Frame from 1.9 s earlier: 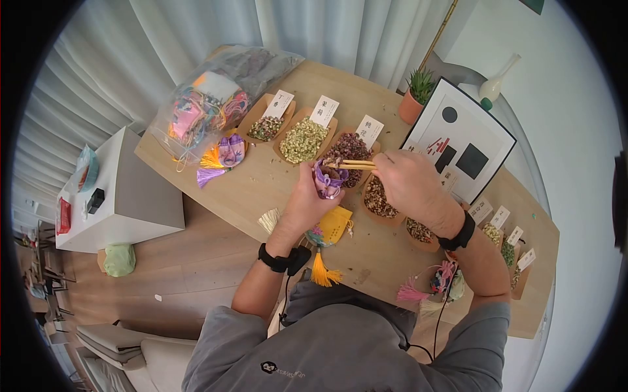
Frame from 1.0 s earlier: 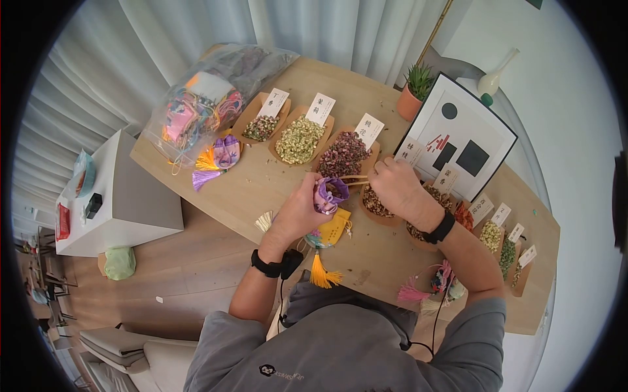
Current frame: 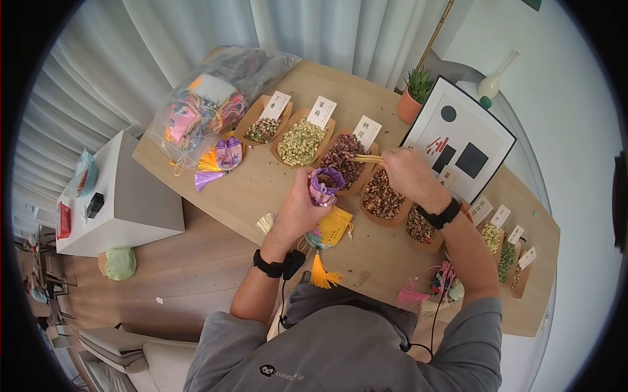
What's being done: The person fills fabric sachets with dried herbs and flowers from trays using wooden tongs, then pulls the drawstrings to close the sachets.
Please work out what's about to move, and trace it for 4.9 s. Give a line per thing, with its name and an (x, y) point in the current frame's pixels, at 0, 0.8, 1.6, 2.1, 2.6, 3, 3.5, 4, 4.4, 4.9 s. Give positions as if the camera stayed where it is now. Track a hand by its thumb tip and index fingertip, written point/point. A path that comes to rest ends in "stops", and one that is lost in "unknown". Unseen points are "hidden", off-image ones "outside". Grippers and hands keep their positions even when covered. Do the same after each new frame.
purple fabric sachet with purple tassel: (325, 185) (321, 182) (329, 199) (329, 198) (327, 193) (327, 184) (329, 186) (335, 196) (335, 196) (329, 186)
wooden tongs: (370, 159) (352, 162) (358, 168) (357, 170) (356, 164) (356, 165) (364, 162) (365, 165) (368, 160) (367, 155)
left hand: (334, 200)/(318, 173) (334, 196)/(314, 169) (333, 212)/(324, 183) (333, 210)/(324, 183) (334, 207)/(322, 181) (338, 198)/(320, 170) (338, 200)/(321, 172) (337, 213)/(326, 183) (337, 213)/(326, 182) (337, 201)/(322, 176)
right hand: (384, 167)/(389, 166) (381, 172)/(377, 161) (377, 173)/(379, 168) (379, 178)/(376, 171) (373, 173)/(378, 170) (380, 172)/(384, 169) (385, 173)/(389, 167) (388, 171)/(387, 168) (388, 170)/(388, 166) (393, 163)/(389, 158)

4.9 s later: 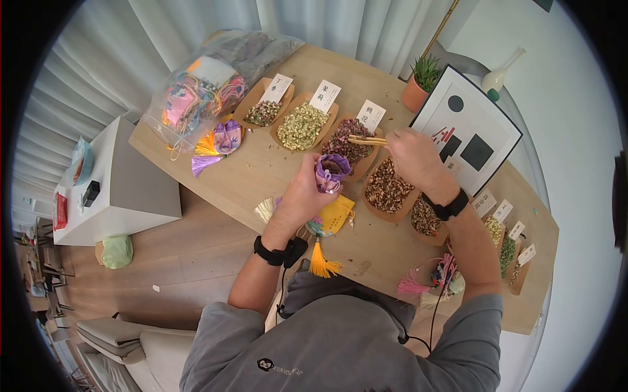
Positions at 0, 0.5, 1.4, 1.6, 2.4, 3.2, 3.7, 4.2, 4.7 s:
purple fabric sachet with purple tassel: (332, 171) (332, 172) (334, 189) (333, 189) (330, 178) (332, 178) (336, 185) (332, 180) (330, 170)
wooden tongs: (371, 141) (350, 159) (359, 147) (350, 160) (361, 148) (370, 156) (366, 150) (368, 148) (365, 156)
left hand: (339, 188)/(324, 161) (347, 186)/(327, 155) (337, 204)/(329, 171) (337, 204)/(329, 170) (338, 195)/(325, 167) (339, 194)/(323, 165) (340, 201)/(329, 170) (341, 197)/(327, 168) (338, 186)/(321, 160)
right hand: (398, 151)/(394, 146) (374, 168)/(381, 163) (376, 155)/(380, 151) (368, 163)/(371, 160) (383, 159)/(385, 157) (395, 163)/(396, 160) (385, 160)/(387, 157) (382, 157)/(387, 157) (392, 164)/(395, 159)

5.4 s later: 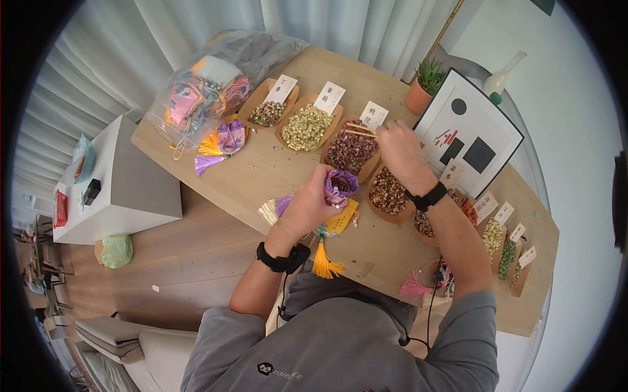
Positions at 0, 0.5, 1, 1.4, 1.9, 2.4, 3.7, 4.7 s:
purple fabric sachet with purple tassel: (339, 187) (340, 188) (342, 187) (336, 179) (336, 174) (340, 187) (336, 175) (338, 185)
wooden tongs: (363, 130) (368, 159) (363, 152) (369, 147) (360, 162) (360, 166) (363, 168) (359, 154)
left hand: (346, 203)/(332, 173) (345, 203)/(334, 173) (346, 203)/(335, 174) (343, 194)/(328, 167) (347, 189)/(328, 159) (343, 203)/(333, 173) (346, 186)/(328, 160) (343, 198)/(331, 170)
right hand: (381, 140)/(385, 137) (386, 166)/(388, 162) (383, 161)/(383, 158) (388, 157)/(394, 156) (382, 175)/(387, 169) (386, 173)/(383, 169) (385, 179)/(390, 172) (384, 162)/(382, 159)

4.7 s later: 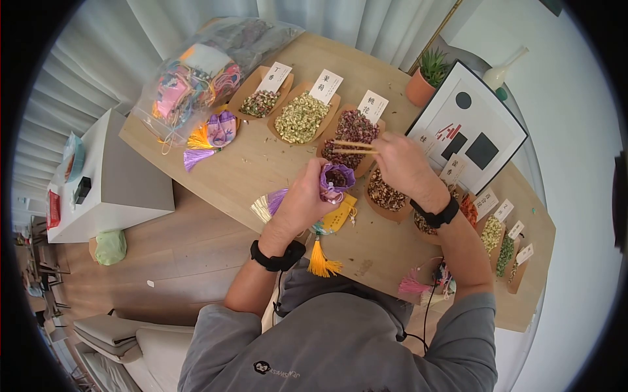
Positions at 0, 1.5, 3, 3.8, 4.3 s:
purple fabric sachet with purple tassel: (336, 180) (336, 171) (390, 250) (426, 272) (406, 271)
wooden tongs: (357, 147) (356, 165) (406, 173) stops
left hand: (341, 194)/(328, 164) (348, 186)/(330, 156) (407, 249)/(390, 233) (420, 269)/(422, 254) (396, 256)/(399, 240)
right hand: (384, 156)/(382, 153) (392, 176)/(391, 165) (444, 279)/(459, 273) (445, 280)/(454, 268) (427, 280)/(429, 271)

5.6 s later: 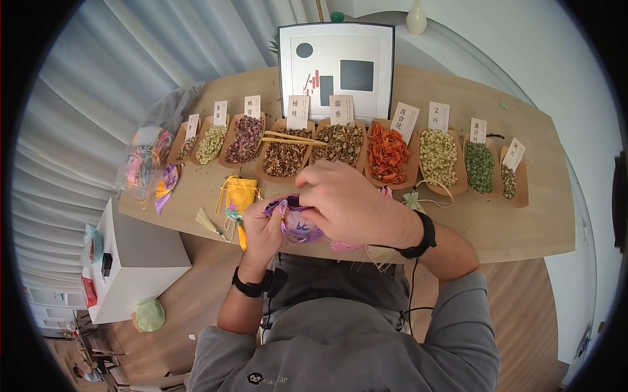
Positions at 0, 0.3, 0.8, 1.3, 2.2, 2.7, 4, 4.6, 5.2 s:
purple fabric sachet with purple tassel: (296, 221) (295, 217) (293, 207) (288, 199) (289, 207) (339, 217) (296, 230) stops
yellow fabric sachet with orange tassel: (239, 197) (239, 197) (239, 197) (239, 197) (239, 197) (239, 197) (236, 192) (252, 197) (288, 208)
left hand: (284, 203)/(293, 197) (284, 197)/(291, 192) (284, 192)/(290, 187) (256, 200)/(255, 200) (291, 208)/(274, 178) (320, 245)/(325, 234) (238, 200)/(222, 187) (230, 200)/(225, 194) (275, 219)/(271, 201)
right hand: (307, 214)/(309, 205) (306, 212)/(308, 204) (307, 199)/(302, 187) (313, 191)/(318, 186) (304, 198)/(300, 185) (348, 201)/(353, 198) (355, 142)/(361, 139) (331, 164)/(325, 146) (307, 222)/(304, 213)

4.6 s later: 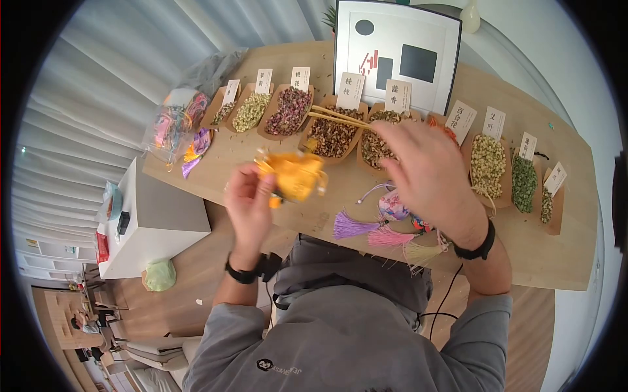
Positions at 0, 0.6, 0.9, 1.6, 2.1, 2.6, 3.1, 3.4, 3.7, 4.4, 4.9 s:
yellow fabric sachet with orange tassel: (292, 174) (333, 192) (338, 204) (341, 203) (332, 210) (333, 217) (336, 214) (334, 210) (327, 208) (329, 211) (258, 192)
left hand: (269, 175)/(263, 168) (319, 205)/(321, 185) (317, 217)/(326, 207) (317, 213)/(329, 203) (314, 215)/(322, 207) (322, 244)/(319, 231) (334, 252)/(325, 206) (363, 246)/(353, 175) (360, 243)/(356, 177) (358, 240)/(355, 183) (299, 209)/(273, 166)
right hand: (392, 155)/(389, 133) (355, 213)/(354, 204) (365, 217)/(357, 207) (369, 198)/(355, 174) (360, 201)/(358, 187) (348, 233)/(349, 219) (360, 218)/(362, 205) (362, 214)/(365, 204) (362, 207)/(362, 203) (357, 216)/(355, 202) (387, 138)/(378, 122)

